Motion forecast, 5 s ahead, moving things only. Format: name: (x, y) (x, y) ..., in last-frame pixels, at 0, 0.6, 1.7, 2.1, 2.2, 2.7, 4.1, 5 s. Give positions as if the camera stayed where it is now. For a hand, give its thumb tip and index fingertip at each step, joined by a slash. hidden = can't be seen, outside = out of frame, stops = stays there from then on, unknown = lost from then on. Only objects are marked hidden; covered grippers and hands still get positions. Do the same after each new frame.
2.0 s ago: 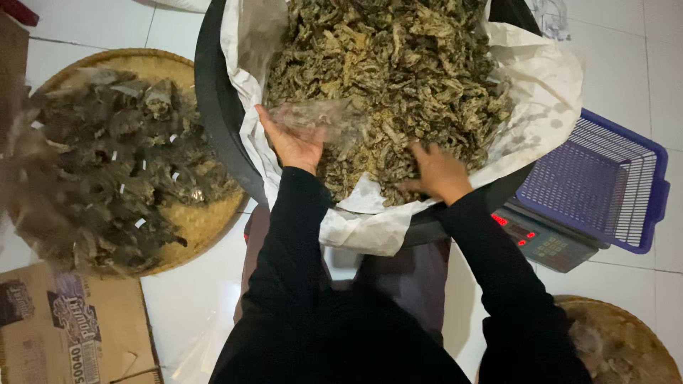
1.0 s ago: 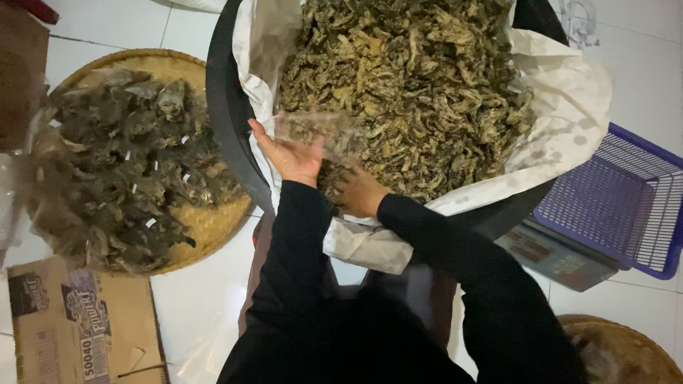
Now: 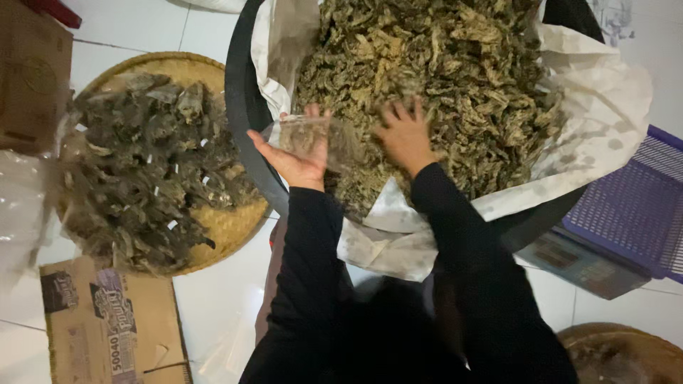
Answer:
small clear plastic bag with white label: (318, 141) (306, 134) stops
left hand: (251, 133)/(286, 112) (241, 117)/(279, 100) stops
right hand: (383, 138)/(373, 130) (348, 211)/(328, 185) (348, 159)/(346, 134) (359, 158)/(342, 141) (341, 186)/(330, 175) (388, 123)/(389, 102) (394, 127)/(389, 107) (401, 104)/(400, 99)

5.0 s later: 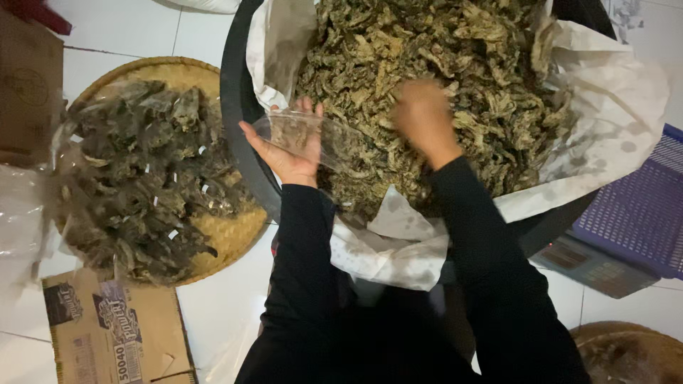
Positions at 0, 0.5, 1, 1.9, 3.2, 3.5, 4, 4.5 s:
small clear plastic bag with white label: (307, 137) (312, 136) (329, 132) (372, 151) (303, 103) (314, 100) (352, 113) (355, 123)
short pale fried leaf chip: hidden (380, 114) (377, 139) (387, 162) hidden hidden hidden hidden
long-stemmed fried leaf chip: hidden hidden hidden hidden hidden (364, 136) (460, 121) (470, 115)
left hand: (242, 124)/(276, 106) (246, 124)/(280, 105) (255, 120)/(286, 98) (312, 137)/(322, 113) (251, 126)/(281, 105) (258, 122)/(287, 103) (288, 122)/(302, 115) (295, 129)/(307, 125)
right hand: (403, 106)/(402, 101) (393, 116)/(393, 111) (397, 139)/(391, 133) (421, 176)/(402, 153) (336, 121)/(335, 113) (362, 115)/(355, 93) (501, 131)/(506, 119) (515, 142)/(514, 127)

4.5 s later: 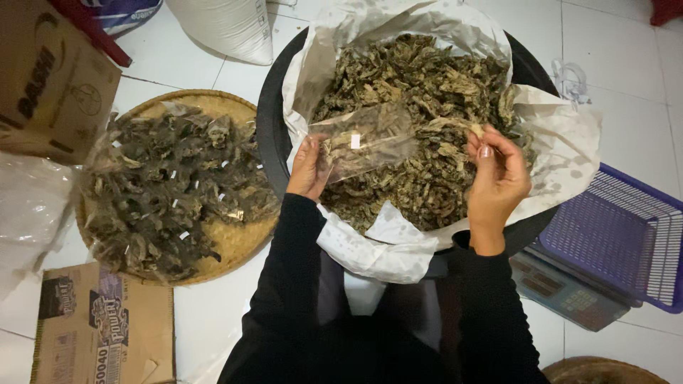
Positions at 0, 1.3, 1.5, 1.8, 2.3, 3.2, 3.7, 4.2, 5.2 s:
small clear plastic bag with white label: (362, 141) (331, 123) (328, 119) (330, 121) (356, 127) (366, 164) (365, 144) (355, 132) (376, 157)
small fried leaf chip: hidden hidden hidden hidden (406, 149) (387, 168) hidden hidden hidden
left hand: (314, 141)/(323, 140) (287, 134)/(300, 123) (285, 134)/(299, 123) (286, 135)/(300, 125) (304, 134)/(317, 127) (332, 147)/(334, 142) (313, 142)/(321, 136) (300, 138)/(312, 133) (326, 144)/(334, 143)
right hand: (483, 146)/(482, 135) (375, 112)/(375, 111) (331, 175)/(330, 166) (357, 178)/(349, 175) (419, 152)/(419, 145) (393, 176)/(385, 160) (428, 111)/(420, 106) (352, 200)/(353, 194) (440, 160)/(435, 149)

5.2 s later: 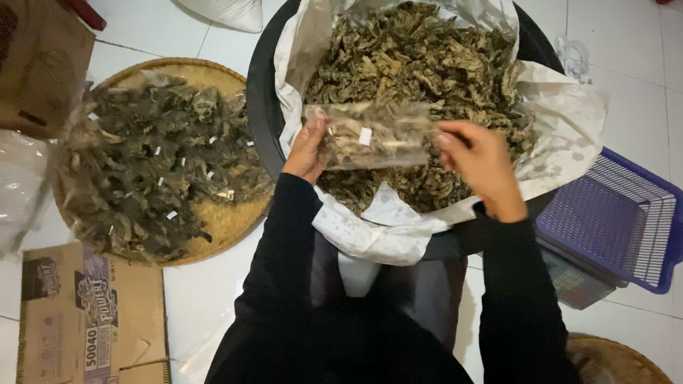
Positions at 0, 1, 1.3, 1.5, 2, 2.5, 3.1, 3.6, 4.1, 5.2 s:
small clear plastic bag with white label: (374, 135) (337, 103) (329, 103) (330, 102) (350, 110) (364, 136) (363, 133) (356, 128) (353, 110) (359, 132)
small fried leaf chip: hidden hidden hidden hidden (434, 113) (393, 135) hidden hidden hidden hidden
left hand: (321, 121)/(330, 119) (284, 112)/(302, 101) (280, 113)/(298, 103) (281, 113)/(298, 103) (297, 112)/(310, 104) (325, 121)/(332, 116) (326, 120)/(336, 111) (322, 117)/(328, 108) (309, 113)/(313, 107) (332, 123)/(334, 116)
right hand: (442, 140)/(437, 128) (368, 109)/(364, 92) (317, 128)/(312, 114) (316, 125)/(313, 108) (447, 113)/(452, 105) (404, 125)/(416, 120) (402, 134)/(391, 118) (404, 122)/(386, 108) (378, 137)/(378, 128) (404, 129)/(398, 113)

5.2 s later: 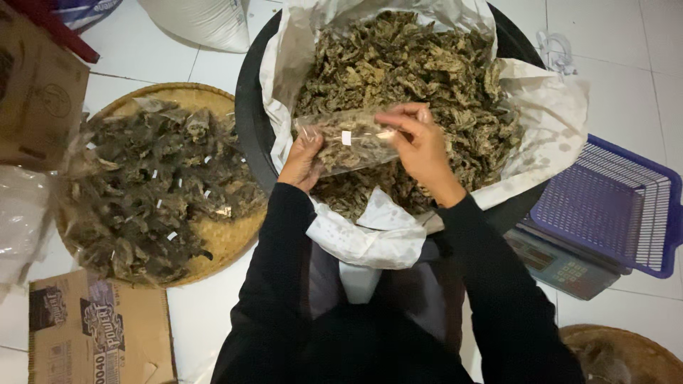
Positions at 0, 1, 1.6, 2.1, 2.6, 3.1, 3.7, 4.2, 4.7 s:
small clear plastic bag with white label: (348, 141) (324, 110) (336, 113) (351, 130) (353, 131) (354, 146) (344, 128) (334, 111) (343, 117)
long-stemmed fried leaf chip: hidden hidden (389, 120) (424, 108) (398, 112) (366, 142) hidden hidden hidden
small fried leaf chip: hidden hidden hidden hidden hidden hidden hidden (385, 123) (415, 103)
left hand: (320, 134)/(322, 126) (283, 127)/(301, 119) (290, 127)/(298, 121) (306, 133)/(311, 121) (314, 133)/(317, 126) (324, 139)/(323, 132) (309, 134)/(317, 126) (291, 131)/(305, 123) (302, 134)/(307, 120)
right hand: (388, 134)/(381, 119) (409, 107)/(403, 100) (391, 128)/(391, 121) (452, 108)/(455, 94) (421, 115)/(425, 110) (389, 147)/(383, 140) (370, 107)/(352, 104) (385, 133)/(383, 115) (430, 106)/(432, 99)

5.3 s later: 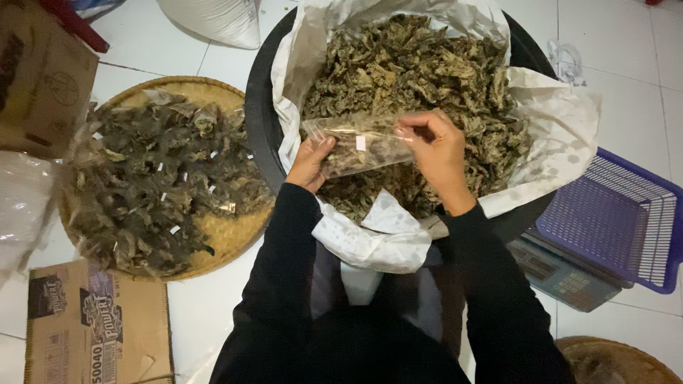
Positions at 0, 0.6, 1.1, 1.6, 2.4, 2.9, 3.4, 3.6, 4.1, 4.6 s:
small clear plastic bag with white label: (360, 144) (356, 141) (352, 125) (351, 123) (353, 123) (356, 127) (364, 142) (368, 148) (360, 145) (355, 158)
left hand: (331, 136)/(333, 130) (326, 135)/(334, 134) (314, 129)/(321, 129) (310, 126)/(320, 122) (311, 125)/(319, 122) (317, 128)/(321, 123) (329, 134)/(331, 129) (335, 132)/(336, 127) (323, 122)/(321, 119) (336, 135)/(365, 152)
right hand: (401, 131)/(402, 121) (396, 139)/(378, 125) (432, 107)/(425, 96) (400, 163)/(399, 152) (396, 156)/(390, 144) (412, 135)/(422, 126) (421, 137)/(412, 133) (412, 157)/(402, 153) (379, 152)/(389, 139) (359, 136)/(353, 125)

